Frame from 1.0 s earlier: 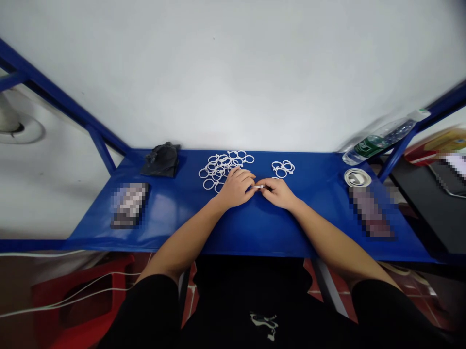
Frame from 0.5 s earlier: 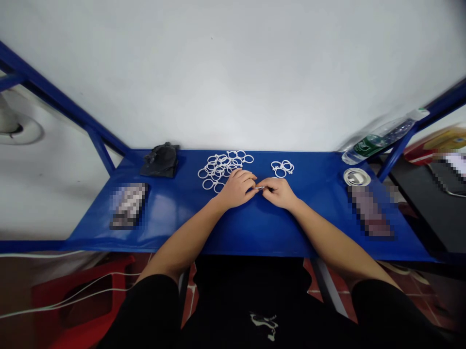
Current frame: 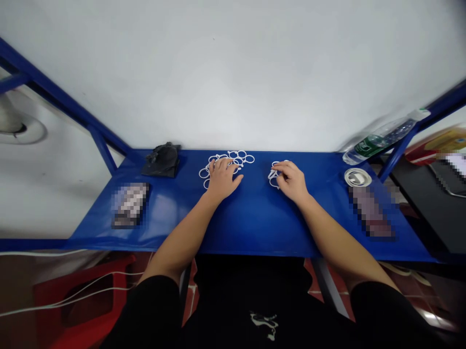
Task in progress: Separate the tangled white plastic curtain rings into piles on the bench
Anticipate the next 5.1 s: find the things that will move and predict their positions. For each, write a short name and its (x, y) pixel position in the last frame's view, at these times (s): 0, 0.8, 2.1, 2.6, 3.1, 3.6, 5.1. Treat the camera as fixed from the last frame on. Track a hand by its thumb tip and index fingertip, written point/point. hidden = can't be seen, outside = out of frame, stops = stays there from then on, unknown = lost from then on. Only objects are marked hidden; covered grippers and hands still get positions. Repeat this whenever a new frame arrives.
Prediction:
white plastic curtain ring: hidden (254, 177) (265, 177) (258, 177) (269, 175) hidden hidden
white plastic curtain ring: hidden hidden hidden hidden (240, 171) (246, 174) (271, 173)
left hand: (241, 175)/(238, 168) (252, 182)/(252, 184) (251, 180)/(251, 172) (246, 178)/(247, 170) (243, 176)/(244, 176) (249, 177)/(249, 180) (256, 186)/(254, 170)
right hand: (281, 174)/(271, 170) (264, 184)/(259, 175) (271, 182)/(260, 175) (260, 186)/(258, 175) (264, 179)/(274, 184) (270, 179)/(264, 174) (271, 178)/(265, 173)

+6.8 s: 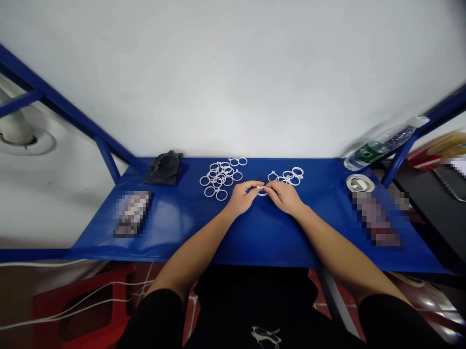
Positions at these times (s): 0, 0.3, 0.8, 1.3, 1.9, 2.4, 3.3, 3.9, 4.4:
white plastic curtain ring: (262, 191) (261, 194) (279, 179) hidden hidden hidden hidden hidden hidden
white plastic curtain ring: (242, 162) (242, 162) (243, 161) (266, 175) (268, 189) (264, 194) (270, 195) (270, 191) hidden
white plastic curtain ring: (234, 162) (234, 162) (234, 162) (234, 162) (234, 162) (234, 162) (234, 162) (234, 162) (250, 176)
left hand: (259, 187)/(264, 185) (254, 190)/(262, 191) (253, 172)/(248, 164) (266, 189)/(271, 183) (264, 189)/(265, 191) (271, 192)/(272, 191) (271, 191)/(273, 188) (254, 184)/(252, 174) (251, 184)/(254, 177)
right hand: (265, 188)/(264, 191) (262, 192)/(261, 195) (275, 180)/(276, 180) (274, 182)/(270, 171) (267, 194)/(269, 197) (272, 185)/(268, 187) (276, 190)/(270, 194) (281, 179)/(275, 174) (266, 193)/(266, 193)

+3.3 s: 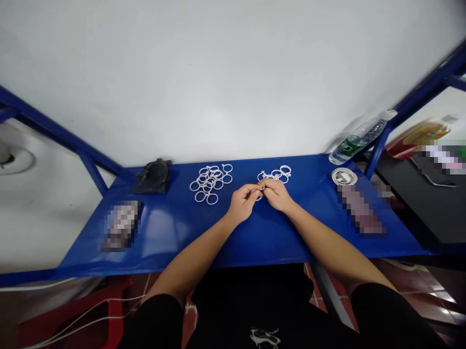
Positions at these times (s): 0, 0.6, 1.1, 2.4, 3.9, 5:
white plastic curtain ring: (227, 168) (227, 168) (236, 178) (251, 195) hidden hidden
white plastic curtain ring: (227, 178) (227, 178) (227, 178) (227, 178) (254, 187) (256, 180)
left hand: (258, 190)/(261, 187) (244, 185)/(242, 175) (241, 185)/(243, 178) (253, 189)/(252, 187) (249, 190)/(252, 189) (244, 185)/(244, 183)
right hand: (263, 189)/(259, 193) (269, 178)/(263, 174) (256, 193)/(257, 192) (257, 191)/(256, 196) (258, 189)/(249, 182) (266, 183)/(257, 178)

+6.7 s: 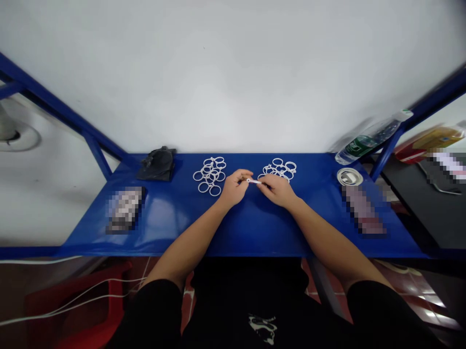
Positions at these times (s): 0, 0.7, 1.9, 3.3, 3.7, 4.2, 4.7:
white plastic curtain ring: (254, 181) (261, 173) hidden hidden hidden hidden hidden
white plastic curtain ring: hidden (238, 164) (261, 180) hidden hidden hidden hidden
white plastic curtain ring: hidden hidden (221, 160) (236, 170) (256, 179) (266, 182) (274, 177)
left hand: (245, 180)/(252, 175) (239, 171)/(239, 170) (255, 193)/(258, 195) (237, 175)/(243, 174) (256, 178)/(251, 176) (263, 186)/(261, 183) (235, 174)/(233, 167)
right hand: (259, 184)/(256, 185) (262, 178)/(259, 174) (262, 183)/(264, 188) (272, 173)/(266, 167) (256, 187)/(256, 189) (261, 186)/(258, 187) (274, 172)/(272, 170)

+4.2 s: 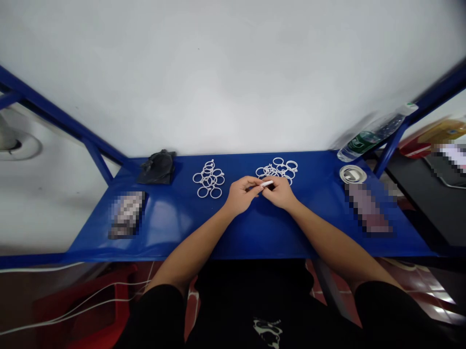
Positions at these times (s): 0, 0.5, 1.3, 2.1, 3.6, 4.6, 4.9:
white plastic curtain ring: (267, 183) (275, 177) hidden hidden hidden hidden hidden
white plastic curtain ring: hidden hidden (247, 175) (263, 182) (258, 183) (258, 181) (272, 174)
left hand: (264, 186)/(261, 183) (235, 175)/(233, 168) (247, 176)/(249, 177) (257, 185)/(255, 186) (253, 183)/(256, 182) (244, 177)/(244, 170) (218, 172)/(215, 173)
right hand: (262, 187)/(259, 187) (274, 172)/(272, 170) (263, 183)/(258, 172) (271, 182)/(267, 182) (257, 185)/(257, 187) (259, 185)/(258, 186) (271, 173)/(270, 174)

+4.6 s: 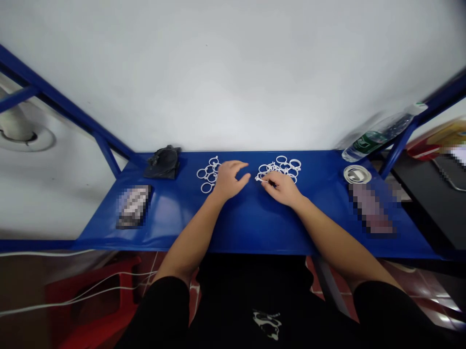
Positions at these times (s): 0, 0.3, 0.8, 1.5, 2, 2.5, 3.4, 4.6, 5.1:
white plastic curtain ring: (261, 178) (276, 172) hidden hidden hidden hidden hidden hidden hidden
white plastic curtain ring: hidden (207, 166) (264, 175) (269, 184) (274, 174) hidden hidden hidden hidden
white plastic curtain ring: (213, 162) (213, 162) (213, 162) (213, 162) (215, 161) (235, 163) (267, 188) hidden hidden
white plastic curtain ring: (202, 174) (202, 174) (202, 174) (202, 174) (202, 174) (202, 174) (202, 174) (205, 172) (260, 190)
left hand: (247, 174)/(248, 167) (222, 169)/(218, 170) (258, 178)/(257, 180) (266, 182)/(266, 188) (230, 165)/(228, 161) (235, 167)/(235, 168) (267, 187)/(263, 190) (206, 167)/(205, 169) (264, 184)/(265, 186)
right hand: (262, 183)/(261, 183) (274, 171)/(273, 173) (267, 175)/(260, 168) (275, 182)/(270, 183) (276, 176)/(270, 171) (271, 175)/(268, 168) (273, 185)/(269, 191) (270, 175)/(264, 171) (264, 183)/(257, 183)

